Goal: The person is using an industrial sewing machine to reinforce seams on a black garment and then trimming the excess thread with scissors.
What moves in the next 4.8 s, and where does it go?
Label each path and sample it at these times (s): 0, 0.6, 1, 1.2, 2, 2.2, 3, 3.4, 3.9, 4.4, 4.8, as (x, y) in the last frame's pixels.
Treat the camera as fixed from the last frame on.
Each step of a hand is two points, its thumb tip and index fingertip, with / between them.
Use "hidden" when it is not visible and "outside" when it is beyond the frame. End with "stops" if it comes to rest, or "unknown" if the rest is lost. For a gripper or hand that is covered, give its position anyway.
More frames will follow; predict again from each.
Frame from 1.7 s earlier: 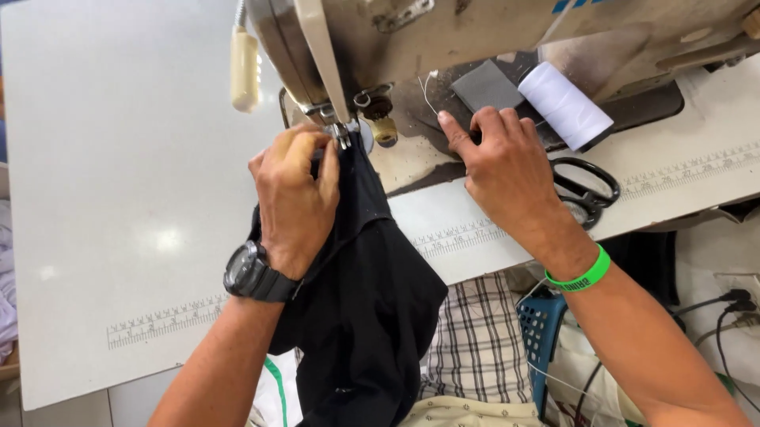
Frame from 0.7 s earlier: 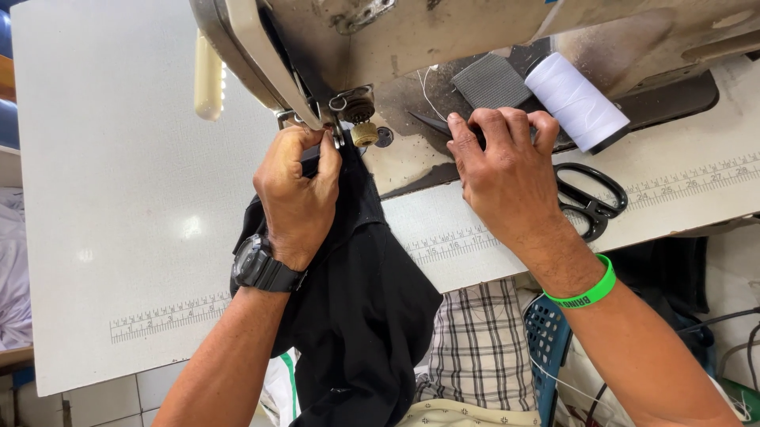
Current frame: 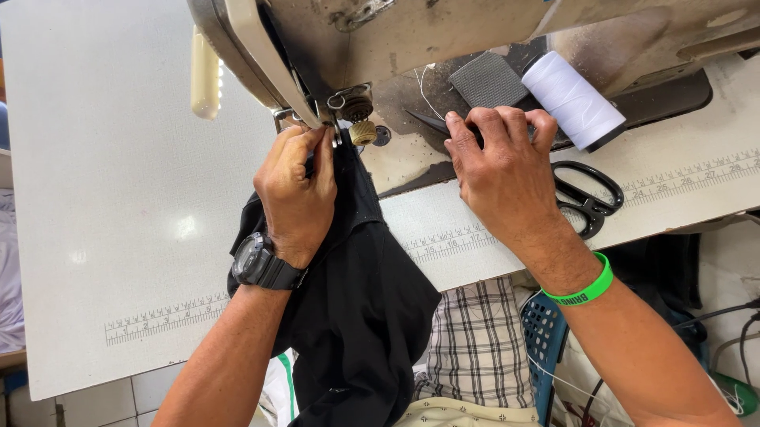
black garment: (348, 299) (345, 299) (342, 299) (341, 299) (336, 301) (333, 296) (324, 283) stops
left hand: (325, 130)/(326, 139) (327, 128)/(326, 134) (329, 130)/(326, 130) (328, 138)/(319, 124) (339, 187)/(338, 167) (331, 157)/(329, 150) (321, 132)/(320, 131) (319, 129)/(318, 134) (319, 129)/(319, 135) (320, 129)/(316, 139) (319, 130)/(313, 141)
right hand: (448, 139)/(450, 116) (351, 150)/(347, 139) (340, 141)/(346, 137) (339, 135)/(356, 144) (374, 180)/(377, 181) (349, 153)/(356, 156) (361, 137)/(362, 132) stops

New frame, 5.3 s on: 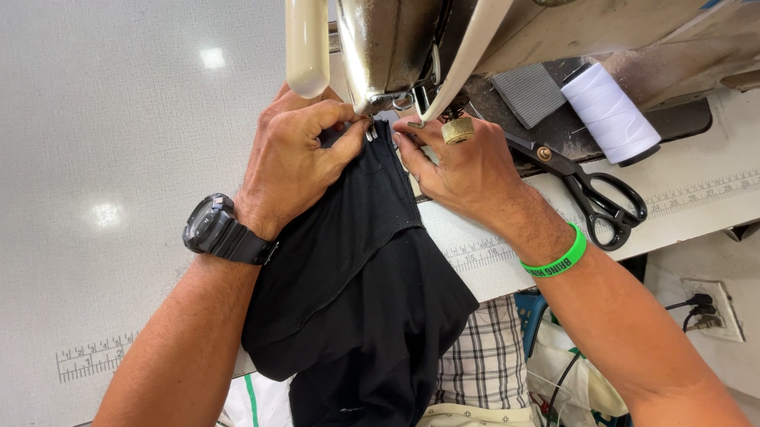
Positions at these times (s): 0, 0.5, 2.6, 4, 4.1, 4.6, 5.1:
black garment: (359, 291) (359, 295) (377, 279) (369, 293) (369, 293) (362, 289) (401, 310)
left hand: (364, 122)/(356, 131) (367, 126)/(366, 124) (395, 168)/(389, 166) (291, 108)/(283, 110) (327, 124)/(314, 112) (290, 251)/(262, 254) (317, 189)/(254, 112)
right hand: (401, 135)/(400, 122) (380, 128)/(381, 112) unknown

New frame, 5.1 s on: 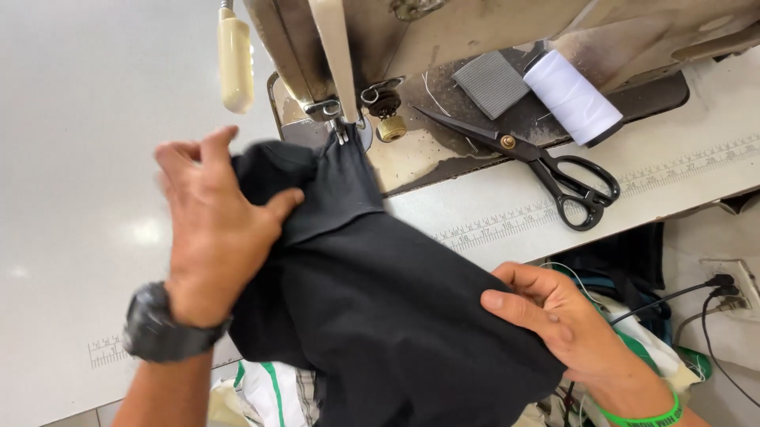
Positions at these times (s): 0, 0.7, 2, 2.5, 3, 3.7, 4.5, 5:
black garment: (374, 297) (361, 287) (351, 281) (350, 279) stops
left hand: (294, 192)/(231, 128) (364, 195)/(345, 147) (307, 126)/(295, 135) (336, 149)/(332, 145) (345, 152)/(338, 138) (343, 149)/(336, 142) (328, 155)/(330, 149) (330, 142)/(328, 143)
right hand: (485, 295)/(488, 302) (469, 307)/(463, 286) (355, 180)/(353, 154) stops

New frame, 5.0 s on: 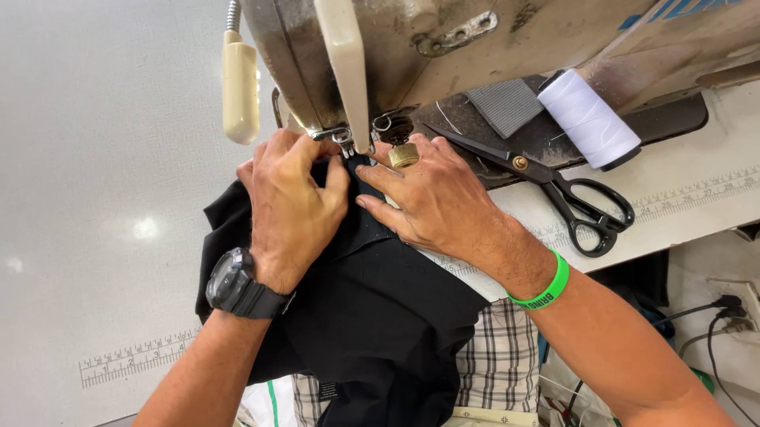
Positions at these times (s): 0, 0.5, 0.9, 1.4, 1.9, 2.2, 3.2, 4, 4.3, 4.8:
sewing machine reverse lever: (730, 74) (730, 74) (730, 74) (730, 74) (730, 74) (730, 74) (730, 74) (730, 74) (721, 87) (690, 117)
left hand: (337, 159)/(334, 160) (346, 169)/(347, 169) (351, 167)/(346, 158) (349, 167)/(340, 153) (362, 182)/(338, 156) (362, 184)/(345, 164) (362, 184)/(339, 164) stops
right hand: (365, 202)/(366, 168) (365, 202)/(366, 168) (365, 203)/(365, 166) (366, 203)/(372, 162) (398, 225)/(394, 185) (579, 186)/(593, 161) (366, 209)/(359, 168) (674, 130)/(723, 122) (668, 138)/(750, 68) (687, 129)/(676, 116)

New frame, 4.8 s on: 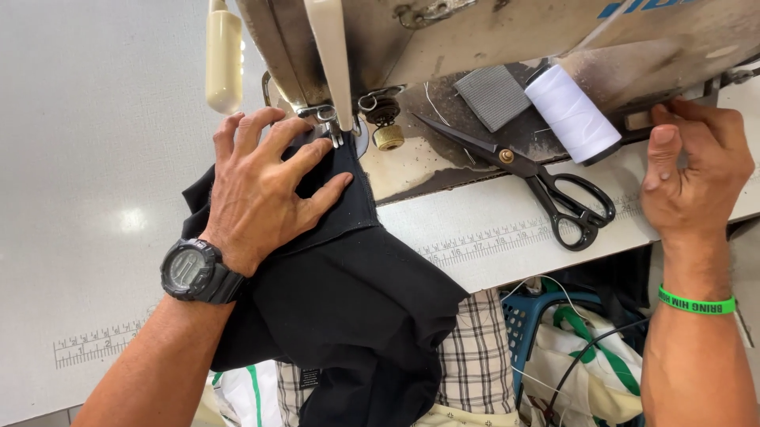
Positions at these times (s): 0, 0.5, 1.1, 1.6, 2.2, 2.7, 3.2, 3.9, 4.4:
black garment: (332, 282) (331, 285) (329, 282) (332, 283) (325, 287) (319, 286) (314, 280) (316, 264) (307, 251)
sewing machine reverse lever: (665, 115) (671, 112) (718, 78) (699, 76) stops
left hand: (347, 177)/(325, 146) (349, 186)/(329, 153) (348, 176)/(327, 145) (346, 184)/(338, 161) (352, 240)/(360, 205) (350, 241)/(360, 213) (346, 244)/(358, 212) (343, 230)/(354, 203) (328, 193)/(336, 167)
right hand: (664, 128)/(655, 117) (669, 130)/(667, 111) (661, 144)/(747, 76) (421, 255)/(423, 241) (389, 235)/(382, 218) (374, 222)/(374, 217) (392, 231)/(368, 216) (398, 222)/(370, 202) (381, 188)/(356, 167)

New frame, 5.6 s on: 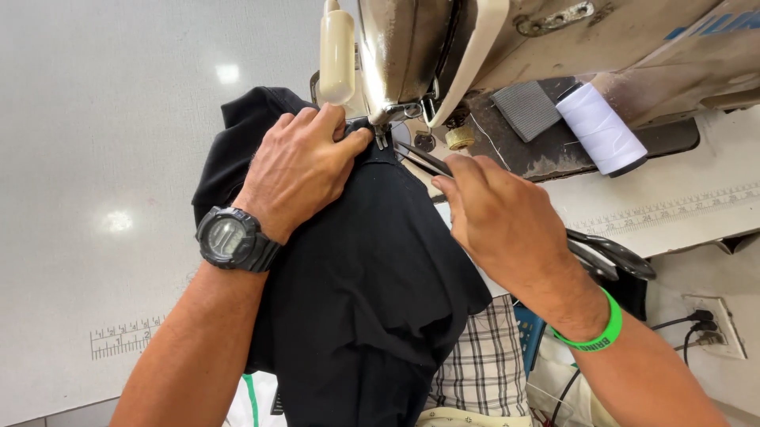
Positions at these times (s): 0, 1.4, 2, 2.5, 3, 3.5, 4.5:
black garment: (344, 261) (346, 260) (336, 251) (333, 244) (329, 245) (325, 244) (319, 247)
black tailor scissors: (522, 217) (585, 199) (582, 193) stops
sewing machine reverse lever: (733, 97) (733, 97) (733, 97) (733, 97) (733, 97) (710, 112) (747, 102)
left hand: (357, 139)/(360, 131) (399, 193)/(388, 150) (390, 209)/(382, 168) (384, 206)/(380, 163) (381, 197)/(379, 151) (379, 198)/(376, 150) (372, 194)/(364, 140)
right hand: (439, 184)/(450, 161) (543, 182)/(492, 130) (412, 210)/(414, 191) (410, 208)/(407, 185) (523, 183)/(536, 155) (691, 174)/(695, 175) unknown

